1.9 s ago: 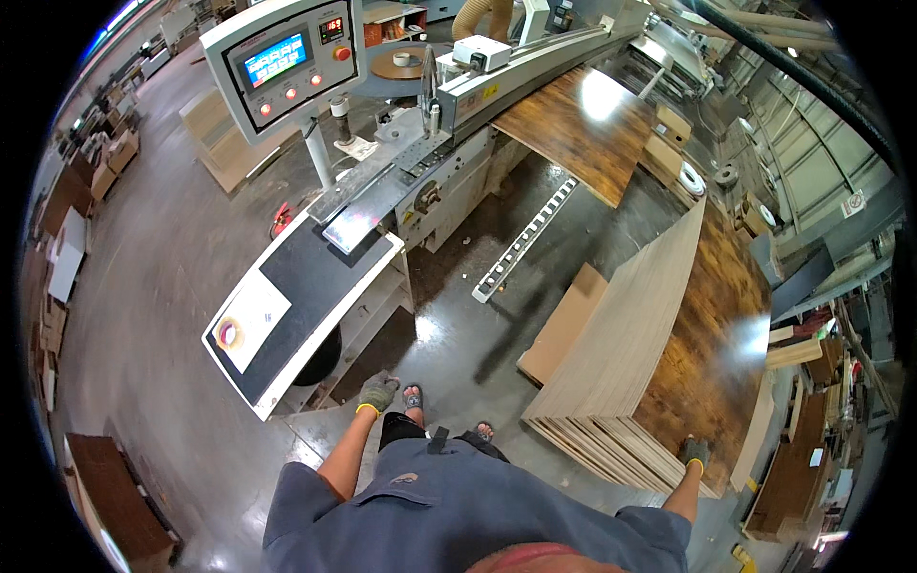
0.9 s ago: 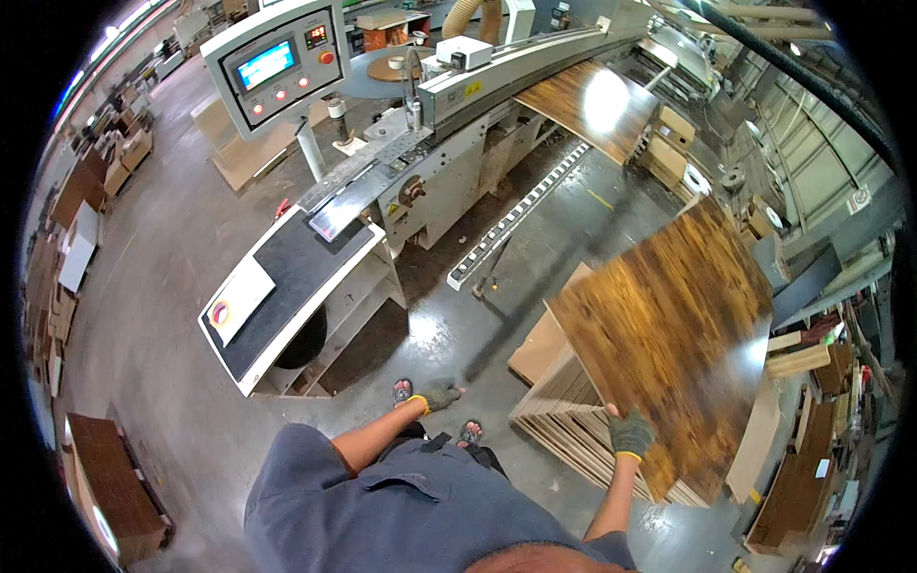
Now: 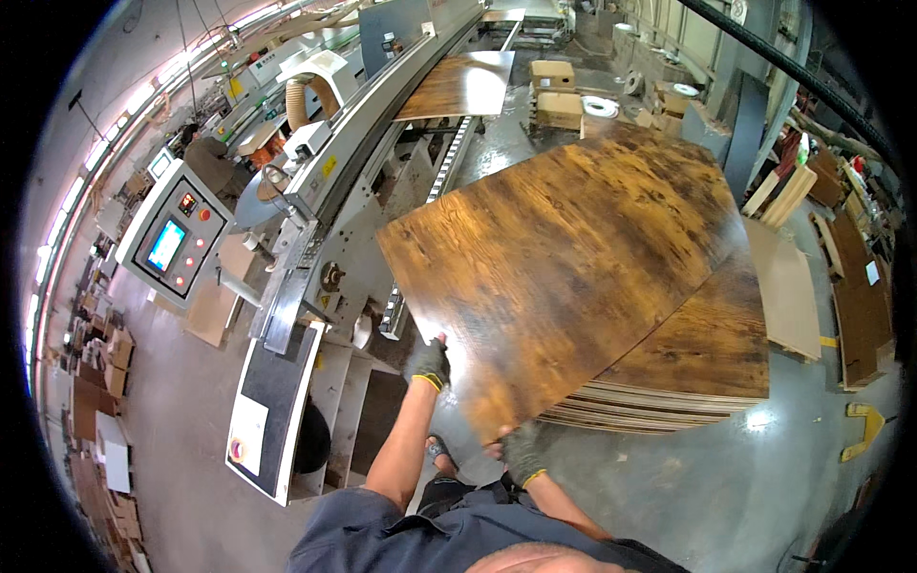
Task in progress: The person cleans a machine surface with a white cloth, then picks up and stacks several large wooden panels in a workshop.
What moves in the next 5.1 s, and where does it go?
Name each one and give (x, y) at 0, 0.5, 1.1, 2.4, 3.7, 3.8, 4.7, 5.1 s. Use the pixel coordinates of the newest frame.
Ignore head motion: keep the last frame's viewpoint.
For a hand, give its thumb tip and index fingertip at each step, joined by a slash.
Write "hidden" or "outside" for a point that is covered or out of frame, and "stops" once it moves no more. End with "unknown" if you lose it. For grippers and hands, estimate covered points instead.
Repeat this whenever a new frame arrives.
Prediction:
large dark wood-grain panel: (566, 265) (524, 327) (370, 440) (315, 433) (312, 426) (311, 430) (316, 468) (310, 482)
left hand: (441, 331)/(442, 333) (329, 408)/(339, 420) (275, 500)/(290, 505) outside outside (322, 572)/outside (319, 559)/(336, 569) (321, 550)/(337, 558)
right hand: (506, 430)/(495, 431) (631, 413)/(592, 404) (529, 444)/(513, 430) (431, 403)/(452, 414) (436, 400)/(458, 414) (439, 397)/(455, 411) (463, 416)/(459, 414) outside

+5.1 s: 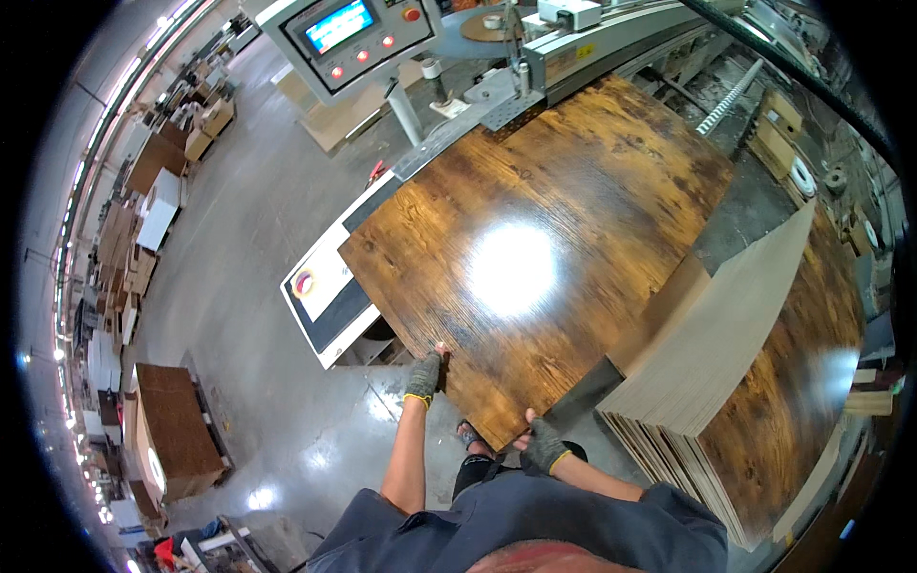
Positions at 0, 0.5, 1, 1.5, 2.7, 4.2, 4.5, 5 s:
large dark wood-grain panel: (542, 241) (544, 248) (555, 249) (567, 251) (665, 142) stops
large dark wood-grain panel: (795, 365) (795, 365) (795, 365) (795, 365) (663, 526) (581, 478) (546, 480) (558, 459)
left hand: (441, 342)/(448, 361) (431, 396)/(418, 389) (416, 414)/(407, 410) (395, 442)/(388, 433) (377, 447)/(375, 437) (463, 464)/(470, 456) (405, 459)/(412, 457) (399, 357)/(403, 363)
right hand: (531, 411)/(527, 419) (497, 399)/(492, 406) (516, 383)/(521, 384) (522, 381)/(559, 384) (567, 526)/(597, 525) (465, 512)/(463, 499) (527, 555)/(523, 526) (480, 533)/(475, 512)

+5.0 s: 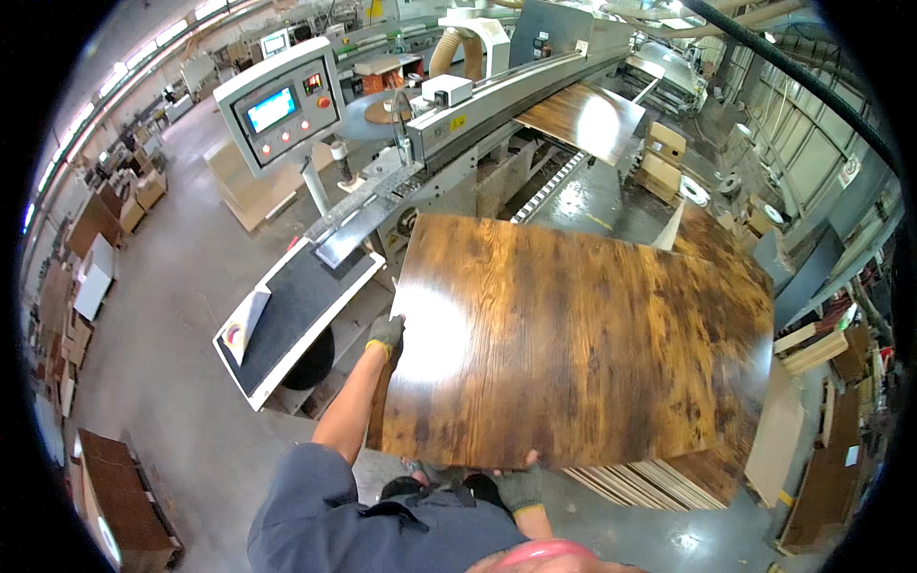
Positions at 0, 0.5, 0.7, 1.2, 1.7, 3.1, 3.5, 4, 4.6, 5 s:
large dark wood-grain panel: (573, 344) (526, 373) (486, 386) (348, 445) (295, 457) (329, 370) (319, 384) (315, 398) (275, 424) (257, 438)
left hand: (401, 315)/(402, 326) (311, 360)/(315, 379) (288, 382)/(294, 391) (208, 463)/(219, 464) (201, 514)/(216, 523) (228, 506)/(232, 522) (230, 499)/(232, 515) (233, 493)/(239, 507) (249, 482)/(256, 484) (261, 472)/(265, 473)
right hand: (539, 452)/(520, 441) (640, 461)/(618, 442) (631, 466)/(609, 449) (552, 478)/(525, 456) (491, 438)/(471, 428) (462, 396)/(474, 399) (466, 395)/(473, 396) (462, 387)/(469, 389) (414, 508)/(411, 518) (348, 540)/(346, 542)

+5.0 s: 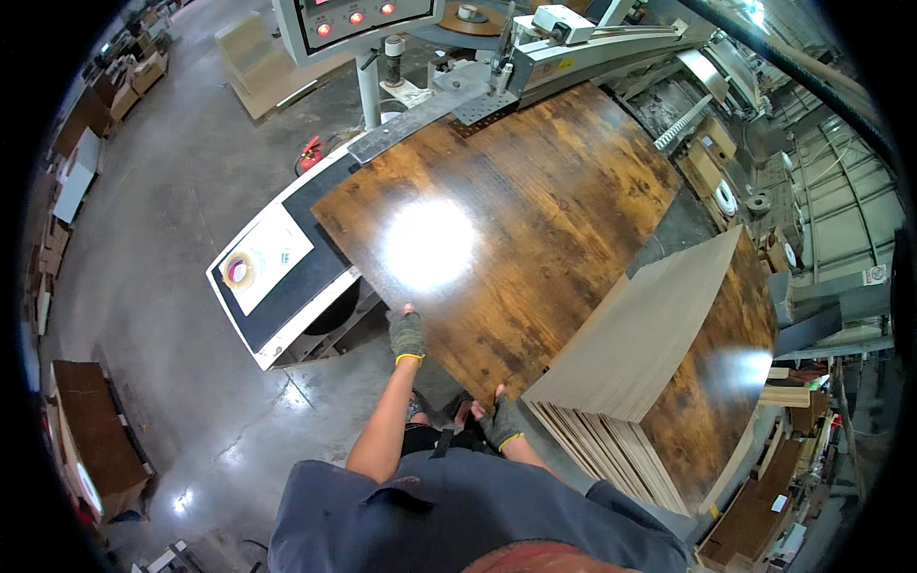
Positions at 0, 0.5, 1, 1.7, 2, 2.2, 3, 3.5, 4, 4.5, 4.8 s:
large dark wood-grain panel: (502, 229) (557, 214) (575, 189) (694, 111) stops
large dark wood-grain panel: (719, 372) (719, 372) (719, 372) (719, 372) (719, 372) (719, 372) (707, 399) (690, 411) (686, 388) (668, 393) (644, 386)
left hand: (409, 303)/(397, 311) (426, 332)/(417, 335) (450, 322)/(440, 327) (421, 356)/(412, 356) (424, 389)/(413, 387) (422, 402)/(410, 397) (443, 455)/(430, 448) (508, 458)/(498, 466) (570, 456)/(563, 462) (573, 408)/(580, 413) (507, 385)/(502, 385)
right hand: (502, 386)/(488, 394) (516, 349)/(511, 364) (547, 309)/(541, 323) (667, 408)/(681, 419) (632, 480)/(639, 485) (639, 483)/(643, 485) (669, 475)/(684, 469) (624, 464)/(645, 459) (638, 495)/(632, 491) (601, 481)/(593, 473) (549, 487)/(531, 475)

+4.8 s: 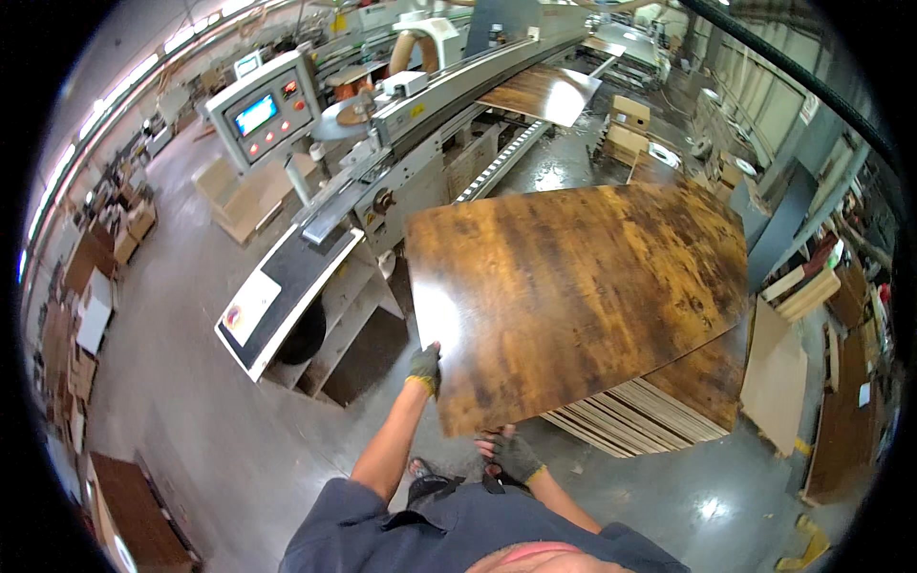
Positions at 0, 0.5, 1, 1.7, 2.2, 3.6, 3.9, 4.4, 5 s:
large dark wood-grain panel: (573, 294) (537, 324) (443, 353) (288, 378) (279, 351) (303, 285) (296, 289) (278, 302) (249, 342)
left hand: (441, 342)/(442, 348) (309, 390)/(322, 395) (257, 407)/(272, 413) (209, 478)/(224, 487) (219, 491)/(238, 501) (247, 498)/(261, 504) (246, 496)/(260, 504) (254, 481)/(265, 505) (268, 475)/(271, 480)
right hand: (523, 431)/(506, 430) (626, 401)/(602, 392) (571, 422)/(561, 399) (453, 388)/(446, 377) (435, 350)/(433, 346) (443, 328)/(452, 351) (447, 329)/(453, 350) (454, 325)/(460, 337) (423, 352)/(440, 356)

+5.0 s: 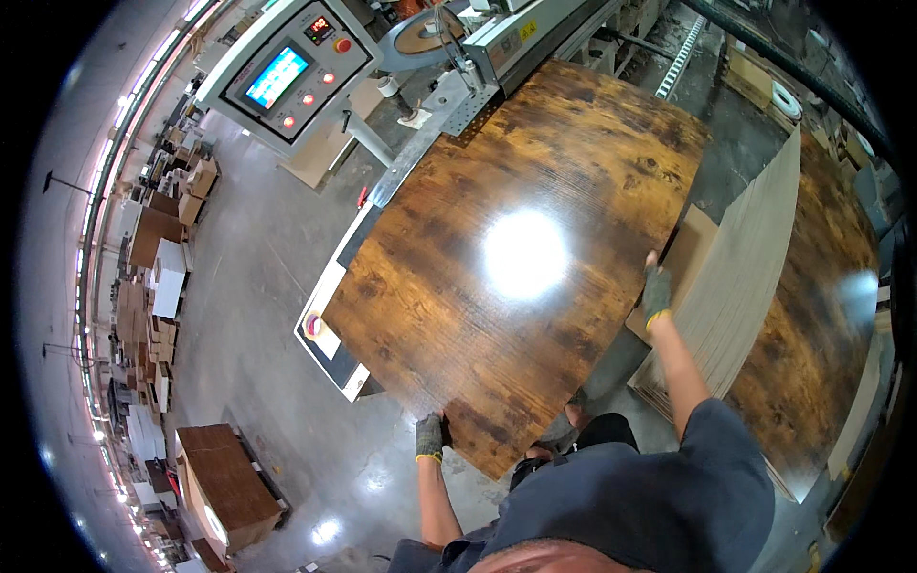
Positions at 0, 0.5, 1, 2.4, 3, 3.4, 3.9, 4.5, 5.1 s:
large dark wood-grain panel: (516, 251) (434, 382) (413, 398) (611, 278) stops
large dark wood-grain panel: (814, 315) (814, 315) (814, 315) (814, 315) (814, 315) (814, 315) (716, 487) (649, 469) (612, 476)
left hand: (440, 410)/(444, 416) (455, 408)/(444, 410) (444, 466)/(438, 468) (423, 497)/(417, 497) (410, 475)/(405, 470) (435, 507)/(431, 506) (474, 501)/(467, 496) (498, 505)/(497, 504) (467, 456)/(486, 449)
right hand: (653, 257)/(653, 263) (517, 429)/(511, 434) (515, 416)/(520, 421) (501, 460)/(501, 455) (625, 541)/(637, 535) (710, 548)/(726, 548) (669, 552)/(696, 549) (619, 554)/(610, 535) (520, 534)/(513, 524)

